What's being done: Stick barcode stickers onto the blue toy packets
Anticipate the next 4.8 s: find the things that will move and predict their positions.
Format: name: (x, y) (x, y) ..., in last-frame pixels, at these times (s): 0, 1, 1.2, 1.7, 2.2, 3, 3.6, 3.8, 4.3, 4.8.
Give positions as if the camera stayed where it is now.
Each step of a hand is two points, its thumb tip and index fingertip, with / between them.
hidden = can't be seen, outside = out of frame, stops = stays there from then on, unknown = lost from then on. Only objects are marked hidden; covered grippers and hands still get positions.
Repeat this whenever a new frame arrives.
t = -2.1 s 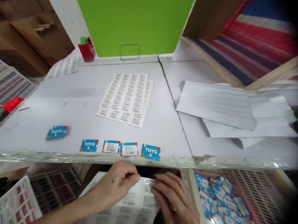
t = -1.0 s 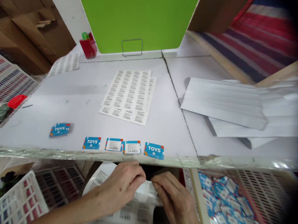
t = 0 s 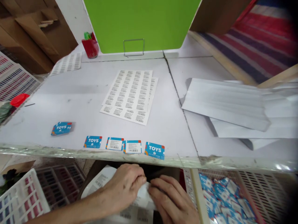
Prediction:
white barcode sticker sheet: (129, 208) (130, 209) (130, 210) (128, 209) (124, 223) outside (119, 220) (120, 218) (121, 214) (122, 205)
white barcode sticker: hidden hidden hidden hidden hidden hidden (139, 205) (139, 204) (144, 208) (152, 215)
left hand: (144, 177)/(142, 192) (142, 180)/(143, 191) (144, 178)/(141, 194) (143, 178)/(142, 194) (144, 189)/(139, 205) (140, 190)/(135, 206) (136, 189)/(132, 203) (137, 187)/(128, 198) (136, 184)/(128, 195) (134, 178)/(130, 190)
right hand: (157, 196)/(149, 192) (156, 190)/(150, 192) (155, 187)/(150, 190) (156, 194)/(149, 189) (152, 208)/(147, 205) (149, 209)/(143, 205) (146, 209)/(141, 195) (149, 211)/(143, 205) (157, 208)/(149, 202) (165, 203)/(160, 204)

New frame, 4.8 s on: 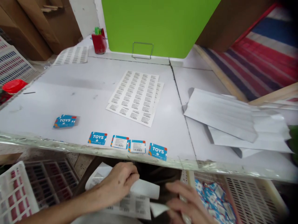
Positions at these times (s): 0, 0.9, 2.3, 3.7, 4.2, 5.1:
white barcode sticker sheet: (127, 200) (134, 195) (128, 186) (119, 183) (114, 181) (109, 181)
blue TOYS packet: (158, 151) (158, 151) (158, 151) (155, 149) (151, 149) (136, 146)
white barcode sticker: (159, 209) (158, 153) (157, 151) (154, 150) (151, 150) (133, 148)
left hand: (138, 175)/(134, 187) (140, 174)/(146, 179) (141, 174)/(147, 174) (142, 174)/(148, 171) (142, 172)/(144, 174) (105, 169)/(113, 176)
right hand: (171, 199)/(166, 199) (163, 148)/(162, 154) (161, 148)/(160, 151) (155, 141)/(154, 140) (149, 141)/(154, 146) (138, 150)/(134, 141)

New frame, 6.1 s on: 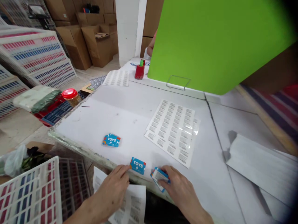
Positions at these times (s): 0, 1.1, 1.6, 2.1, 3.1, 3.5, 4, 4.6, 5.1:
white barcode sticker sheet: (126, 202) hidden (117, 196) (105, 188) (134, 204) (139, 206) (139, 199) (152, 205) (156, 211)
blue TOYS packet: (161, 177) outside hidden hidden hidden hidden hidden hidden hidden
blue packet with barcode label: (160, 178) (246, 221) hidden hidden hidden hidden hidden hidden hidden
blue packet with barcode label: (158, 178) (243, 220) hidden hidden hidden hidden hidden hidden hidden
blue TOYS packet: hidden hidden (109, 141) (108, 142) (144, 160) (152, 162) (163, 166) (191, 181) (187, 182)
blue TOYS packet: hidden hidden hidden (111, 143) (144, 162) (150, 163) (161, 167) (164, 168) (164, 172)
blue TOYS packet: hidden hidden hidden (111, 144) (143, 162) (145, 163) stops
right hand: (164, 180)/(161, 175) (241, 219)/(232, 207) unknown

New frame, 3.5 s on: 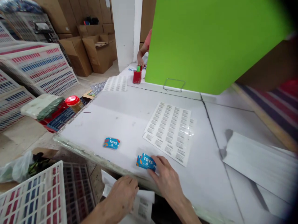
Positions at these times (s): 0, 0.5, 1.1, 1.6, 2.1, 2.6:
white barcode sticker sheet: (137, 203) (138, 197) (151, 202) (152, 206) (148, 198) (149, 183)
blue TOYS packet: (149, 161) (159, 165) (187, 179) (182, 179) (182, 179) hidden
blue TOYS packet: (148, 162) (158, 166) (161, 167) (162, 171) (162, 171) hidden
left hand: (134, 188)/(137, 195) (138, 180)/(143, 181) (149, 186)/(154, 188) (154, 189)/(154, 197) (116, 176)/(116, 182) (122, 164)/(120, 173)
right hand: (153, 168)/(150, 158) (163, 171)/(161, 160) (187, 189)/(183, 172) (173, 202)/(169, 185) (177, 185)/(174, 182) (185, 177)/(182, 170)

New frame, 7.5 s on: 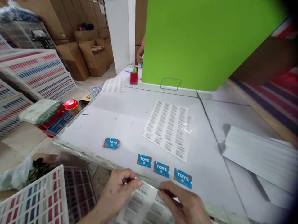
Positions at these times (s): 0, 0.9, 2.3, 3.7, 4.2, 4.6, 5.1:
white barcode sticker sheet: (145, 207) (146, 219) (142, 202) (143, 202) (144, 202) (145, 205) (141, 207)
white barcode sticker: hidden (146, 194) (147, 162) (146, 164) (147, 163) (146, 162) (145, 165)
left hand: (141, 181)/(137, 193) (143, 184)/(140, 197) (135, 180)/(140, 185) (135, 179)/(140, 182) (135, 180)/(140, 181) (136, 178)/(141, 181) (129, 176)/(131, 184)
right hand: (160, 191)/(159, 197) (151, 195)/(144, 190) (147, 156)/(146, 160) (146, 158)/(146, 161) (145, 155)/(149, 145) (151, 155)/(154, 145) (154, 195)/(152, 199)

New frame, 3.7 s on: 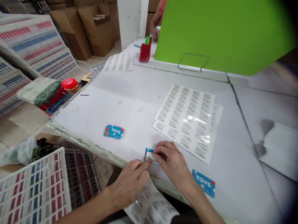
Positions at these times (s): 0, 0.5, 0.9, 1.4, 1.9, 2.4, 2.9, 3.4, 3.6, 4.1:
white barcode sticker sheet: (149, 207) (149, 207) (151, 211) (149, 222) outside outside outside (174, 220) (174, 218) (173, 217)
white barcode sticker: hidden hidden hidden hidden (165, 211) (170, 213) (188, 180) (181, 173) (180, 172) (178, 172)
left hand: (139, 177)/(146, 180) (139, 177)/(146, 180) (141, 176)/(146, 180) (134, 181)/(136, 188) (161, 200)/(157, 201) (162, 197)/(158, 186) (172, 208)/(171, 220) (169, 196)/(170, 205) (169, 196)/(170, 204) (169, 195)/(168, 202)
right hand: (155, 153)/(154, 157) (155, 150)/(160, 137) (161, 150)/(167, 138) (167, 206)/(163, 208) (169, 210)/(161, 198) (183, 218)/(174, 209) (198, 176)/(193, 177) (186, 168)/(184, 174) (185, 168)/(184, 174) (183, 167)/(181, 172)

